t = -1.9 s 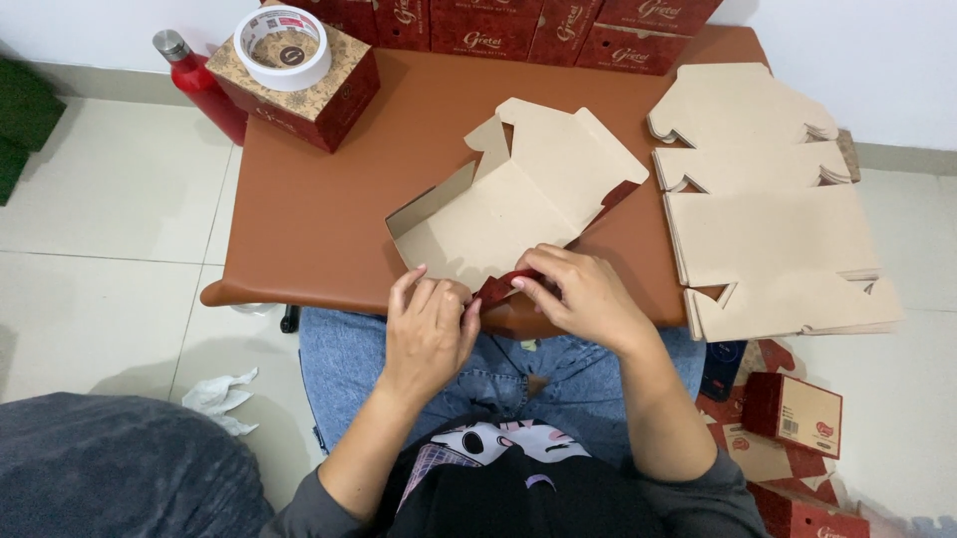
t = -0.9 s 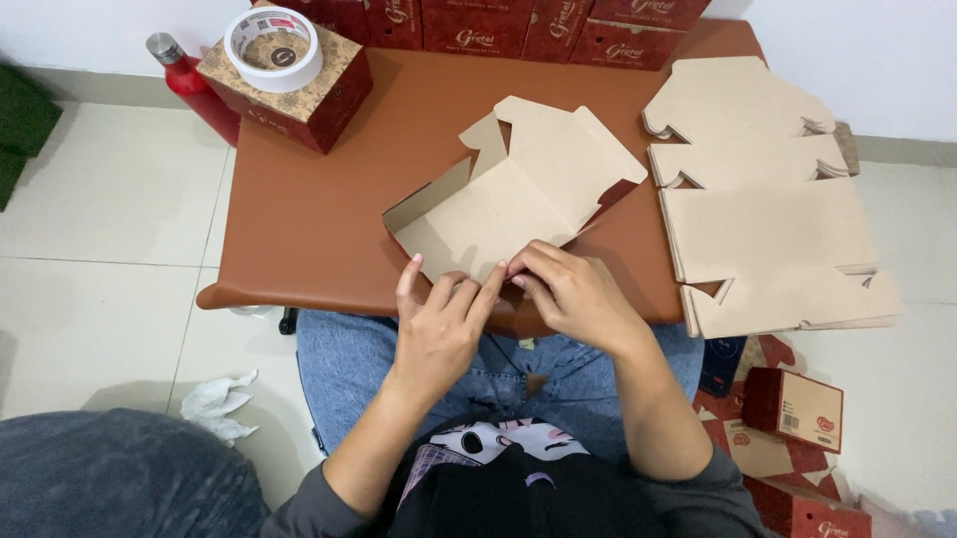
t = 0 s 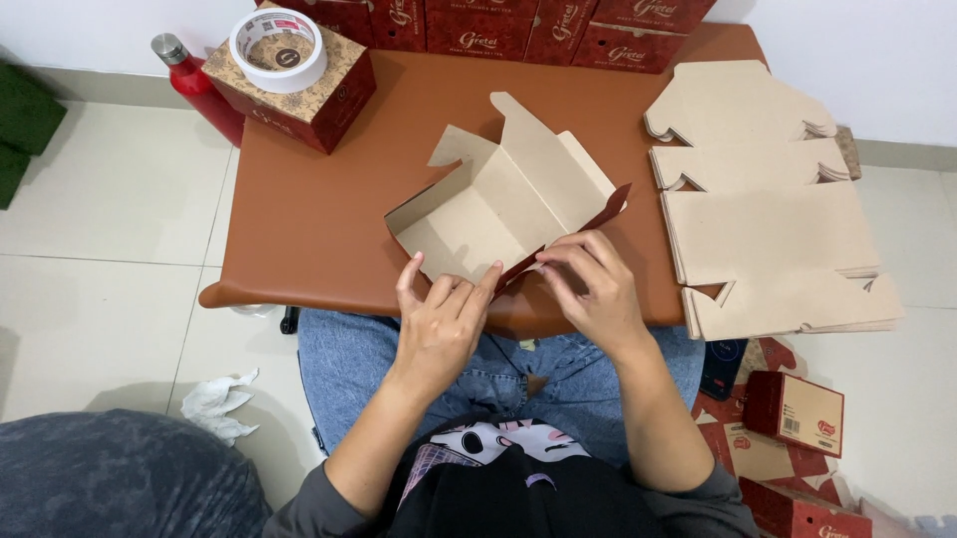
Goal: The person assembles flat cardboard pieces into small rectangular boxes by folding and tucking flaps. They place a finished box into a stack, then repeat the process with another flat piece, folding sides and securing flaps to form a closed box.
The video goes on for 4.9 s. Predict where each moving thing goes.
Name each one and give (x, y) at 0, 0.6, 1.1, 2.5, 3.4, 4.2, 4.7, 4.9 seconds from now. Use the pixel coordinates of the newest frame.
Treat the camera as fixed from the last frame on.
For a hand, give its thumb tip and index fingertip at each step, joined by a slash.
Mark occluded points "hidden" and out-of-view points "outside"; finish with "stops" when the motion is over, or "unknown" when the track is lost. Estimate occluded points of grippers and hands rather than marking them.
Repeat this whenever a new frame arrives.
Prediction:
red and tan cardboard box: (493, 212) (491, 215) (493, 216) (519, 206) (523, 215) (519, 216) (525, 192) (530, 201)
left hand: (486, 293)/(498, 268) (492, 289)/(502, 271) (502, 315)/(513, 282) (476, 232)/(470, 236) (487, 263)/(494, 238) (376, 161)/(408, 154) (432, 120)/(438, 123) (479, 187)/(445, 120)
right hand: (541, 262)/(536, 259) (525, 269)/(514, 279) (562, 251)/(548, 254) (538, 280)/(526, 264) (527, 295)/(530, 250) (635, 155)/(605, 150) (623, 88)/(595, 93) (603, 144)/(605, 120)

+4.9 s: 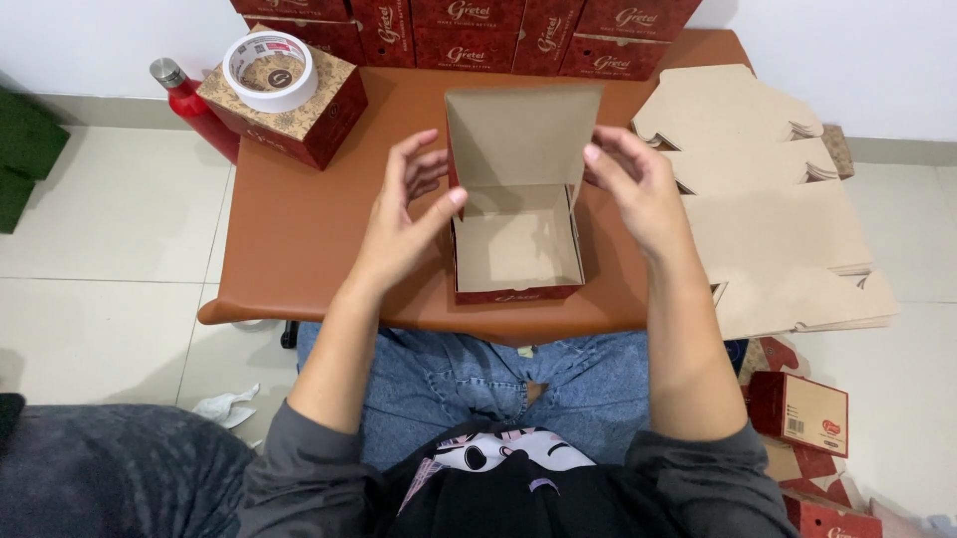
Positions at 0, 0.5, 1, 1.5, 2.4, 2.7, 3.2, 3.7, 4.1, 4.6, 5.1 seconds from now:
red and tan cardboard box: (516, 209) (529, 234) (524, 238) (525, 237) (521, 230) (520, 230) (520, 231) (634, 123) outside outside outside
left hand: (464, 198)/(429, 134) (470, 268)/(472, 205) (460, 267)/(465, 211) (461, 281)/(473, 218) (486, 281)/(497, 252) (481, 283)/(497, 259) (483, 285)/(494, 260) (571, 187)/(571, 121) outside outside outside
right hand: (585, 152)/(587, 128) (596, 246)/(585, 192) (596, 257)/(587, 201) (610, 273)/(588, 211) (580, 268)/(569, 247) (576, 269)/(564, 250) (574, 281)/(567, 256) (678, 196)/(693, 149) outside outside outside

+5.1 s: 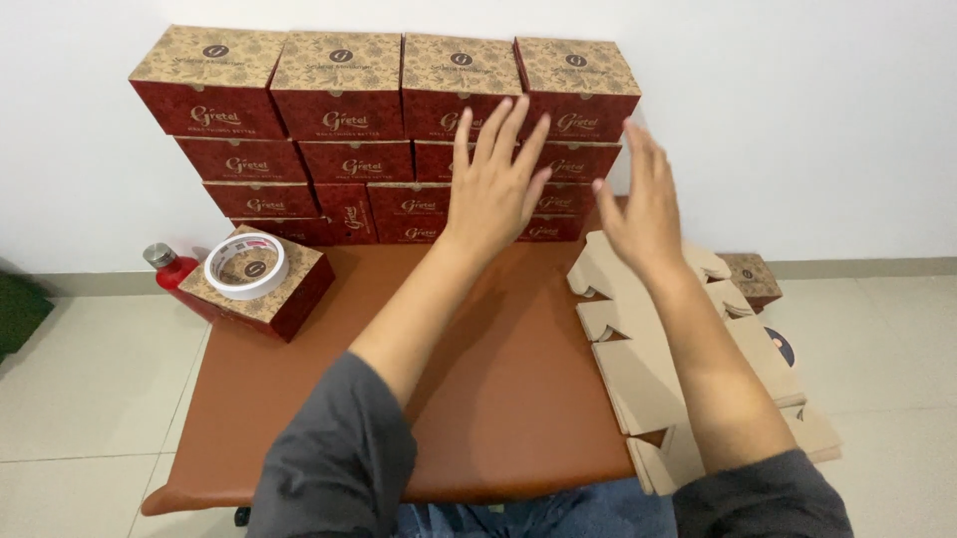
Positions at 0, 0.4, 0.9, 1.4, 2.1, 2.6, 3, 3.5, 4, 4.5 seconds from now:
flat die-cut cardboard box blank: (680, 351) (680, 351) (680, 351) (686, 356) (684, 352) (681, 362) (673, 361) (544, 415) (431, 376) (422, 366)
left hand: (552, 168)/(547, 116) (454, 416)/(451, 374) (454, 426)/(453, 385) (658, 485)/(661, 465) (690, 491)/(686, 471) (668, 461)/(701, 462) (646, 446)/(706, 457) outside (364, 451)/(357, 440) (374, 457)/(384, 438)
right hand: (597, 182)/(628, 123) (468, 430)/(469, 382) (480, 462)/(478, 413) (697, 490)/(683, 456) (719, 478)/(714, 473) (785, 476)/(776, 462) (768, 480)/(757, 463) (693, 510)/(656, 471) (515, 445)/(513, 421) (472, 497)/(471, 451)

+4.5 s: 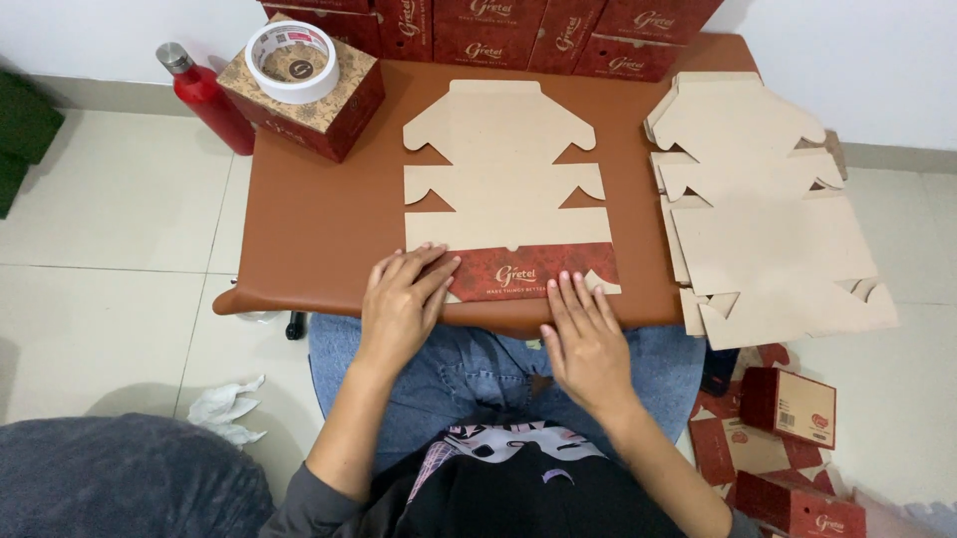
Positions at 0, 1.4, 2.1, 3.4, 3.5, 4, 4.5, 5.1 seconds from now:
flat die-cut cardboard box blank: (505, 196) (505, 222) (499, 215) (517, 253) (516, 246) (507, 226) (503, 224) (500, 236)
left hand: (451, 282)/(461, 265) (427, 236)/(394, 234) (428, 240)/(402, 203) (456, 286)/(463, 265) (452, 243)/(444, 225) (451, 214)/(417, 197) (443, 215)/(411, 181) (462, 200)/(472, 178)
right hand: (543, 326)/(547, 285) (577, 253)/(614, 209) (419, 332)/(422, 267) (592, 275)/(593, 261) (584, 250)/(596, 241) (526, 273)/(533, 226) (455, 273)/(444, 245) (543, 197)/(533, 171)

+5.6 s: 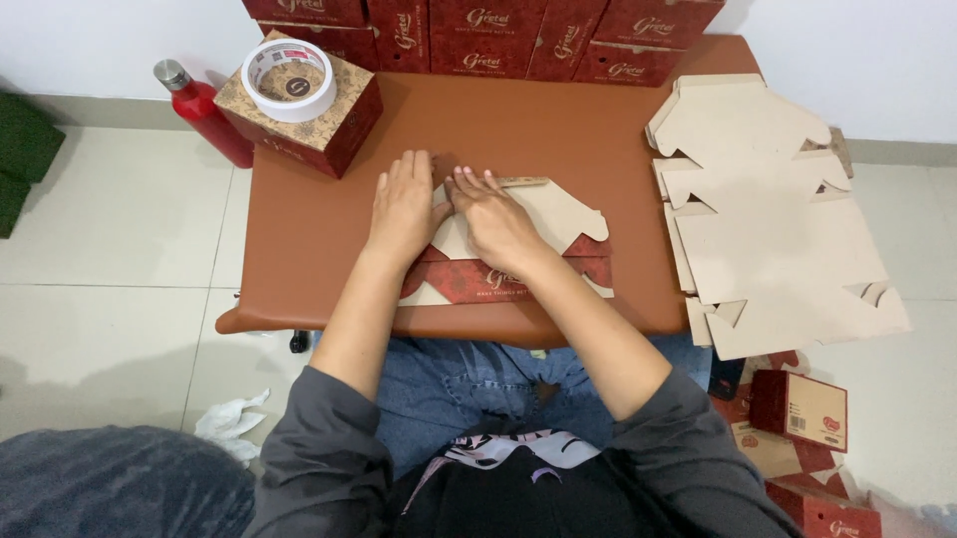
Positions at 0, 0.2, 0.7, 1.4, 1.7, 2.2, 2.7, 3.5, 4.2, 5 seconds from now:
flat die-cut cardboard box blank: (501, 244) (503, 244) (502, 223) (484, 232) (504, 236) (493, 239) (493, 235) (485, 230) (494, 237) (484, 239)
left hand: (446, 210)/(428, 163) (459, 204)/(457, 177) (394, 209)/(387, 209) (456, 296)/(457, 266) (501, 353)/(492, 281) (589, 375)/(588, 305) (539, 336)/(566, 300) (501, 269)/(509, 265) (458, 285)/(452, 262) (377, 374)/(383, 298)
right hand: (474, 217)/(447, 189) (487, 236)/(470, 198) (559, 307)/(554, 280) (616, 273)/(593, 268) (633, 297)/(630, 290) (611, 296)/(613, 279) (641, 311)/(624, 300) (514, 328)/(512, 283) (503, 343)/(496, 292) (455, 336)/(440, 300)

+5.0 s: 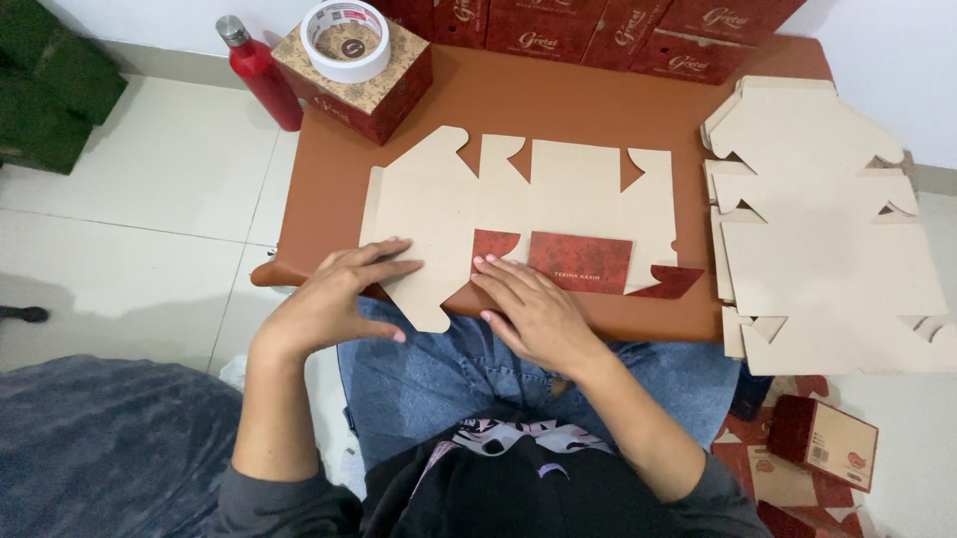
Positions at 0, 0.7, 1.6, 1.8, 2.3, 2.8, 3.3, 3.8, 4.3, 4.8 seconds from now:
flat die-cut cardboard box blank: (523, 221) (517, 214) (549, 228) (559, 227) (557, 221) (557, 205) (555, 203) (549, 200) stops
left hand: (402, 342)/(416, 268) (392, 252)/(393, 245) (408, 250)/(384, 221) (416, 184)/(413, 158) (480, 200)/(467, 148) (584, 308)/(558, 243) (564, 298)/(561, 244) (580, 312)/(556, 241) stops
right hand: (481, 315)/(470, 277) (440, 314)/(424, 278) (684, 326)/(702, 296) (656, 356)/(670, 330) (661, 323)/(689, 298) (634, 336)/(659, 315) (575, 329)/(588, 288) (641, 288)/(661, 270) (629, 283)/(651, 259) (664, 274)/(666, 236)

